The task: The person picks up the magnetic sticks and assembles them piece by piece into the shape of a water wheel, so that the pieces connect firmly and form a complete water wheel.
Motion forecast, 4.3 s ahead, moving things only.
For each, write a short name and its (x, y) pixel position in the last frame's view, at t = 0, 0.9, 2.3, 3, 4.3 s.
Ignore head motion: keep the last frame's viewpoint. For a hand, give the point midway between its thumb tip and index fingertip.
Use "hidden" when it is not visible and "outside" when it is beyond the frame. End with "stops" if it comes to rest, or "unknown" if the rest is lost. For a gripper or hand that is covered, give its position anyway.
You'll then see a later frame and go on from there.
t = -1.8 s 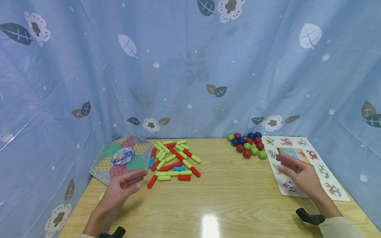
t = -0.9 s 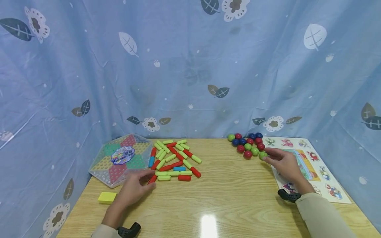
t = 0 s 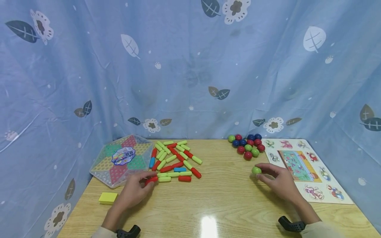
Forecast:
green magnetic ball: (256, 172) (222, 193) (215, 197) (217, 197) (220, 198)
red magnetic stick: (151, 180) (199, 196) (204, 199) (212, 210) (216, 212)
red magnetic stick: (185, 178) (185, 178) (185, 178) (185, 178) (194, 184)
left hand: (157, 180) (205, 199) (209, 202) (187, 185) (196, 187)
right hand: (257, 172) (223, 194) (216, 198) (218, 199) (221, 199)

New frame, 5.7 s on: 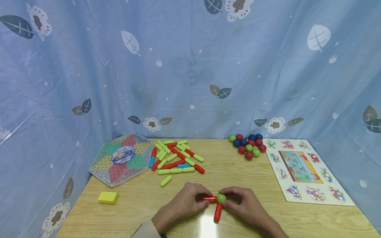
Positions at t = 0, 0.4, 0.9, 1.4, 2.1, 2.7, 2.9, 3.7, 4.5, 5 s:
red magnetic stick: (218, 212) (218, 212) (218, 212) (219, 213) (221, 211) (224, 211) (225, 208) (229, 211) stops
red magnetic stick: (209, 199) (209, 199) (209, 199) (209, 201) (209, 202) (210, 205) (211, 206) (214, 210) stops
yellow-green magnetic stick: (166, 180) (166, 180) (166, 180) (167, 180) (199, 191) (209, 196) (208, 196) (208, 199) stops
left hand: (212, 202) (194, 197) (163, 183) (170, 182) (203, 193) (213, 198) (213, 198) (214, 202) (170, 181) (168, 174)

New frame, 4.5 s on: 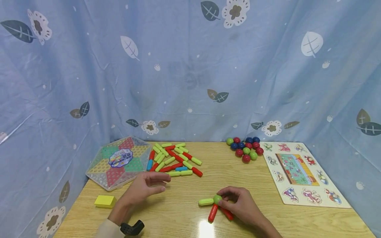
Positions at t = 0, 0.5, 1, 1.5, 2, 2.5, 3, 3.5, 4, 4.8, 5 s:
red magnetic stick: (227, 214) (227, 213) (228, 214) (227, 214) (229, 213) (228, 207) (228, 201) stops
red magnetic stick: (213, 213) (213, 213) (213, 213) (213, 213) (215, 215) (216, 215) (219, 216) (221, 217) stops
yellow-green magnetic stick: (206, 202) (206, 202) (206, 202) (206, 202) (206, 207) (206, 207) (209, 210) (210, 214) stops
yellow-green magnetic stick: hidden hidden (159, 178) (173, 182) (189, 187) (205, 196) (205, 199) stops
yellow-green magnetic stick: (174, 174) (174, 174) (174, 174) (174, 174) (174, 174) (174, 174) (174, 174) (174, 174) (174, 174) (165, 174) (164, 175)
left hand: (168, 184) (166, 176) (167, 178) (162, 173) (196, 189) (213, 199) (213, 202) (213, 203) (194, 194) (170, 177) (173, 178)

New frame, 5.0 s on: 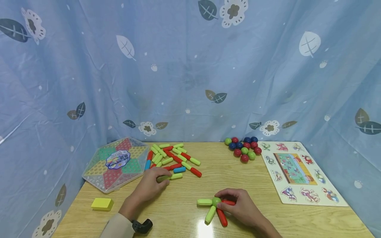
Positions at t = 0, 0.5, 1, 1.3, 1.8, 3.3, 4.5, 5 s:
red magnetic stick: (228, 202) (228, 202) (225, 201) (223, 201) (217, 187) stops
red magnetic stick: (222, 217) (222, 217) (225, 217) (225, 217) (220, 199) (225, 201) stops
yellow-green magnetic stick: (210, 215) (211, 215) (213, 219) (214, 220) (216, 210) (221, 212) stops
yellow-green magnetic stick: (204, 202) (205, 202) (204, 210) (204, 213) (205, 209) (209, 213) stops
yellow-green magnetic stick: (164, 178) (175, 184) (187, 190) (204, 202) (200, 199) (202, 203) stops
yellow-green magnetic stick: (176, 176) (176, 176) (176, 176) (176, 176) (176, 176) hidden (193, 197) (202, 195)
left hand: (171, 179) (166, 178) (193, 192) (209, 203) (208, 201) (191, 198) (197, 198) (206, 197)
right hand: (217, 202) (217, 202) (215, 204) (215, 203) (220, 193) (216, 200) stops

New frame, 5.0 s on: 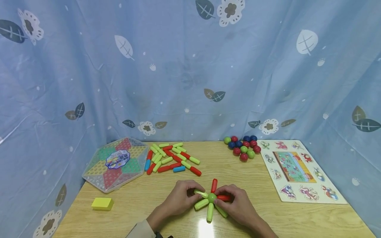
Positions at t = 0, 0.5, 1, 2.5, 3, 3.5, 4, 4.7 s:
green magnetic ball: (212, 198) (212, 197) (209, 196) (207, 190) hidden hidden hidden hidden
red magnetic stick: (214, 186) (213, 186) (208, 184) (203, 179) hidden hidden hidden hidden
red magnetic stick: (224, 198) (223, 197) (219, 194) (215, 184) (217, 183) (212, 183) (211, 180) (206, 179)
yellow-green magnetic stick: (221, 210) (221, 210) (220, 206) (218, 194) (220, 195) (218, 194) (217, 191) (215, 190)
yellow-green magnetic stick: (210, 212) (210, 212) (210, 210) (212, 203) (214, 206) (211, 207) (212, 204) (215, 204)
yellow-green magnetic stick: (201, 204) (201, 205) (200, 205) (202, 202) hidden hidden hidden (206, 212)
red magnetic ball: (243, 157) (243, 157) (243, 157) (242, 159) (229, 182) (228, 186) (227, 190) (224, 187)
left hand: (205, 196) (205, 194) (204, 195) (203, 189) (220, 194) (216, 194) (215, 191) (213, 192)
right hand: (215, 199) (214, 199) (212, 195) (243, 159) (231, 180) (229, 186) (229, 190) (254, 163)

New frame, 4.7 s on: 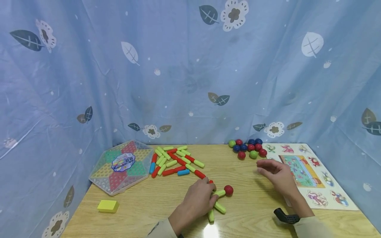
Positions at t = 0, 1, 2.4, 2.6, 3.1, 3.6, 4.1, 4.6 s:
yellow-green magnetic stick: (220, 194) (219, 192) (214, 188) hidden hidden hidden hidden hidden
yellow-green magnetic stick: (220, 208) (222, 208) (222, 200) (221, 199) (221, 200) (224, 202) (223, 197) (220, 195)
yellow-green magnetic stick: (211, 216) (218, 218) (221, 214) (221, 214) (221, 213) (226, 216) (228, 212) (228, 208)
yellow-green magnetic stick: hidden (204, 222) (209, 223) (210, 223) (211, 223) (219, 227) (224, 225) (227, 223)
red magnetic ball: (229, 190) (223, 187) (216, 183) (215, 182) (213, 183) (212, 186) (207, 187) (202, 189)
green magnetic ball: hidden (251, 175) (231, 196) (231, 196) (230, 196) (231, 196) (227, 191) (221, 189)
left hand: (218, 196) (218, 207) (218, 203) (218, 201) (217, 206) (222, 213) stops
right hand: (259, 167) (250, 174) (232, 197) (232, 196) (236, 188) (255, 165) (247, 155) (241, 155)

